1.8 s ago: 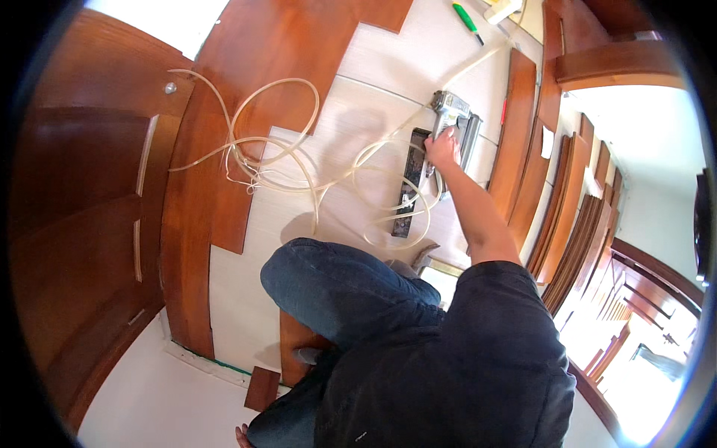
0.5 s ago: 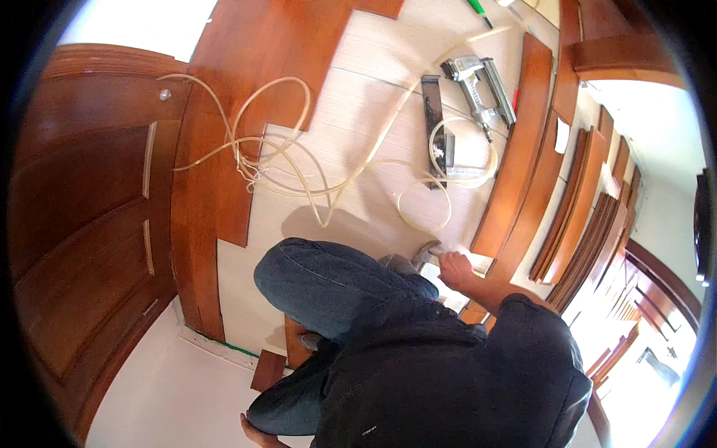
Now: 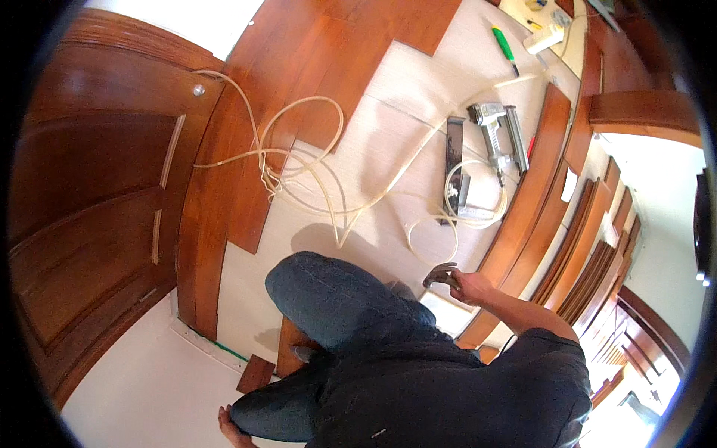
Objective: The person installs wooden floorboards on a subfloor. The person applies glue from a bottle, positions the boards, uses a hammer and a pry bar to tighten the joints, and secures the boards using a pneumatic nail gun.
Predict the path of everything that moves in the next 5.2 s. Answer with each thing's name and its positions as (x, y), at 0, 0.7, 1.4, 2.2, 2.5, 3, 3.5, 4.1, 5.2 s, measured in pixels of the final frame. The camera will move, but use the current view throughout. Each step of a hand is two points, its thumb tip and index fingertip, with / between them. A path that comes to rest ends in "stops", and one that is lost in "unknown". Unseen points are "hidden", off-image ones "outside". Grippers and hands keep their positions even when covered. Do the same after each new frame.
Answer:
claw hammer: (456, 281) (434, 118) (427, 123) (430, 121) (430, 121) (430, 121) (430, 121) (430, 121) hidden
glue bottle with yellow nozzle: (543, 39) (543, 39) (543, 39) (543, 39) (559, 69) (528, 82) (236, 8) (118, 229) (171, 361)
short wooden floorboard: (206, 310) (206, 310) (206, 310) (206, 310) (206, 310) (206, 310) (206, 310) (207, 308) (254, 316)
left hand: (217, 407)/(222, 400) (261, 128)/(256, 114) (324, 63)/(315, 48) (325, 60)/(317, 49) (330, 66)/(322, 52) (329, 56)/(324, 44) (186, 316)/(185, 314) (217, 318)/(221, 315) (253, 331)/(259, 331)
right hand: (450, 286)/(456, 279) (427, 127)/(439, 111) (420, 145)/(431, 127) (507, 40)/(508, 40) (557, 64)/(562, 67) (531, 80)/(538, 79) (272, 2)/outside (134, 212)/(122, 178) (183, 337)/(164, 331)

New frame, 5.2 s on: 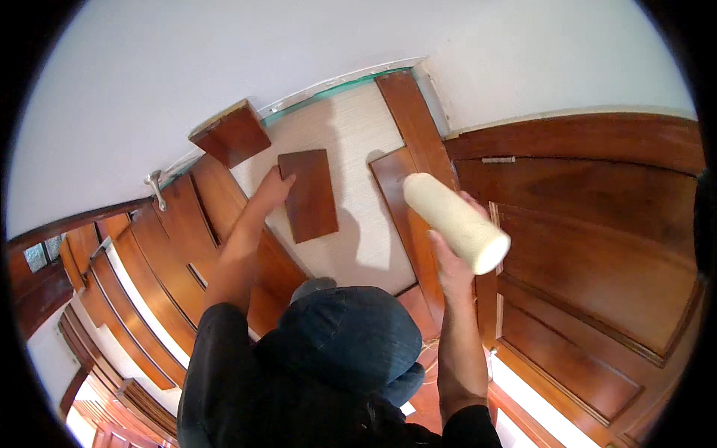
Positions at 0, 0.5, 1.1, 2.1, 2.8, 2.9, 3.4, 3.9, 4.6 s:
glue bottle with yellow nozzle: (454, 222) (411, 221) (377, 179) (362, 100) (376, 131) (376, 134) (386, 145) (365, 135) (385, 270)
left hand: (292, 173)/(283, 166) (419, 229)/(415, 209) (343, 131)/(339, 132) (333, 140)/(329, 128) (336, 132)/(333, 130) (335, 132)/(331, 131) (335, 129)/(331, 129) (334, 132)/(332, 130) (300, 189)/(277, 168)
right hand: (427, 229)/(464, 197) (421, 251)/(434, 228) (376, 190)/(368, 188) (368, 96)/(355, 100) (386, 134)/(370, 132) (385, 137)/(370, 136) (399, 148)/(384, 142) (380, 137)/(366, 134) (370, 284)/(384, 270)

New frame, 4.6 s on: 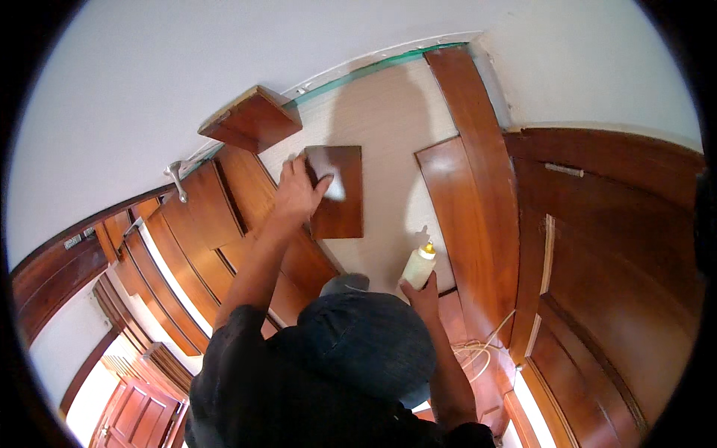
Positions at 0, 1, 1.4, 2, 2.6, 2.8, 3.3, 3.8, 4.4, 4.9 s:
glue bottle with yellow nozzle: (418, 271) (505, 248) stops
short wooden floorboard: (335, 192) (411, 100) (410, 103) (416, 105) (415, 113) (418, 114) (416, 115) (424, 110) stops
left hand: (326, 179)/(301, 155) (399, 100)/(394, 95) (395, 101)/(390, 98) (413, 85)/(404, 62) (416, 71)/(400, 56) (416, 75)/(401, 60) (414, 75)/(399, 52) (446, 161)/(452, 130) (411, 193)/(430, 163) (387, 295)/(384, 280)
right hand: (401, 282)/(419, 267) (449, 226)/(463, 211) (449, 210)/(464, 193) (450, 212)/(463, 195) (448, 210)/(461, 194) (446, 210)/(461, 194) (445, 212)/(459, 193) (438, 214)/(454, 194) (430, 354)/(445, 342) (354, 420)/(353, 419)

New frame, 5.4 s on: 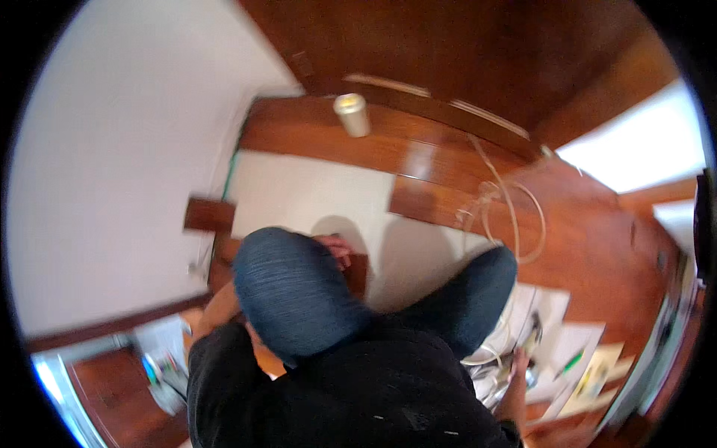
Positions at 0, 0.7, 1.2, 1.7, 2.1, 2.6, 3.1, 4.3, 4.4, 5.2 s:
claw hammer: (525, 347) (412, 178) (279, 195) (270, 188) (270, 188) (277, 184) (283, 194) (291, 183) stops
left hand: (341, 257)/(346, 257) (308, 209)/(312, 203) (253, 148)/(246, 146) (260, 147)/(250, 141) (259, 148)/(249, 141) stops
right hand: (507, 348)/(510, 348) (425, 201)/(428, 185) (294, 201)/(297, 188) (277, 193)/(277, 182) (277, 193)/(276, 182) (286, 194)/(288, 181) (298, 197)/(296, 185) (305, 192)/(303, 178) stops

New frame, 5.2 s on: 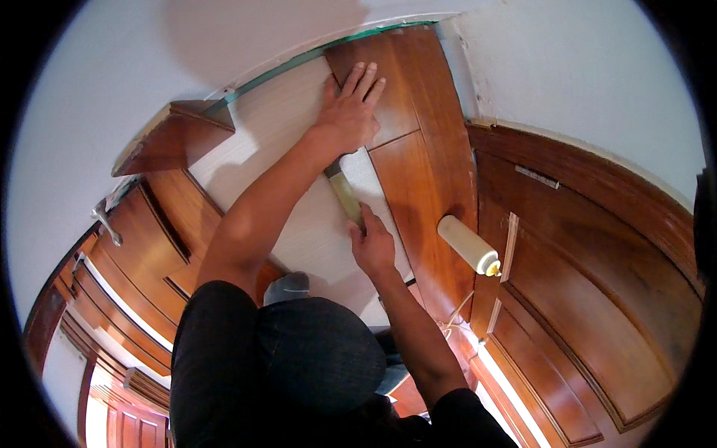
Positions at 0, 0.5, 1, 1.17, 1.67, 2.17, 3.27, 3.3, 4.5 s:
claw hammer: (344, 193) (323, 175) (333, 171) (324, 196) (325, 209) stops
left hand: (371, 116)/(380, 79) (375, 113)/(381, 80) (374, 114)/(379, 80) (376, 133)/(380, 96) (375, 230)/(387, 194) (378, 174)/(372, 149) (346, 273)/(346, 260) (347, 277)/(346, 263) (407, 329)/(408, 320)
right hand: (353, 226)/(365, 202) (334, 201)/(342, 175) (334, 195)/(348, 175) (332, 227)/(343, 204) (398, 252)/(420, 235) (391, 261)/(409, 244) (324, 373)/(321, 371) (322, 375)/(317, 376) (420, 350)/(440, 338)

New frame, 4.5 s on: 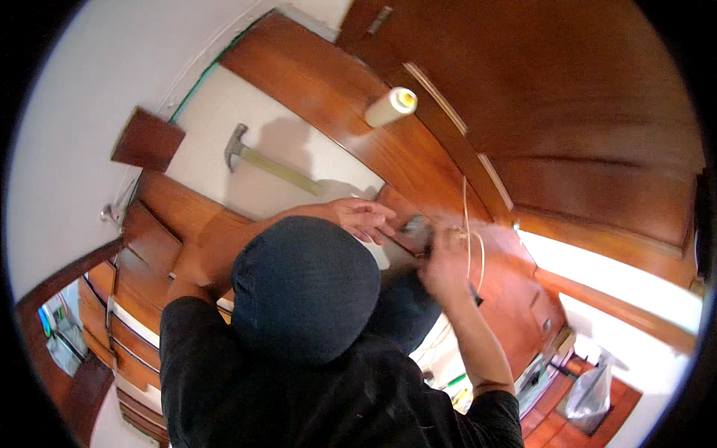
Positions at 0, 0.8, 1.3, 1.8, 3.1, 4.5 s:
black flat pry bar: (428, 241) (295, 61) (273, 60) (272, 64) (267, 70) (440, 388)
left hand: (381, 222)/(389, 222) (253, 80)/(246, 83) (252, 80)/(240, 68) (250, 78)/(238, 68) (250, 81)/(236, 68) (287, 126)/(299, 122)
right hand: (431, 255)/(440, 226) (309, 87)/(306, 60) (286, 79)/(285, 57) (282, 86)/(282, 63) (278, 89)/(286, 60) (434, 382)/(433, 390)

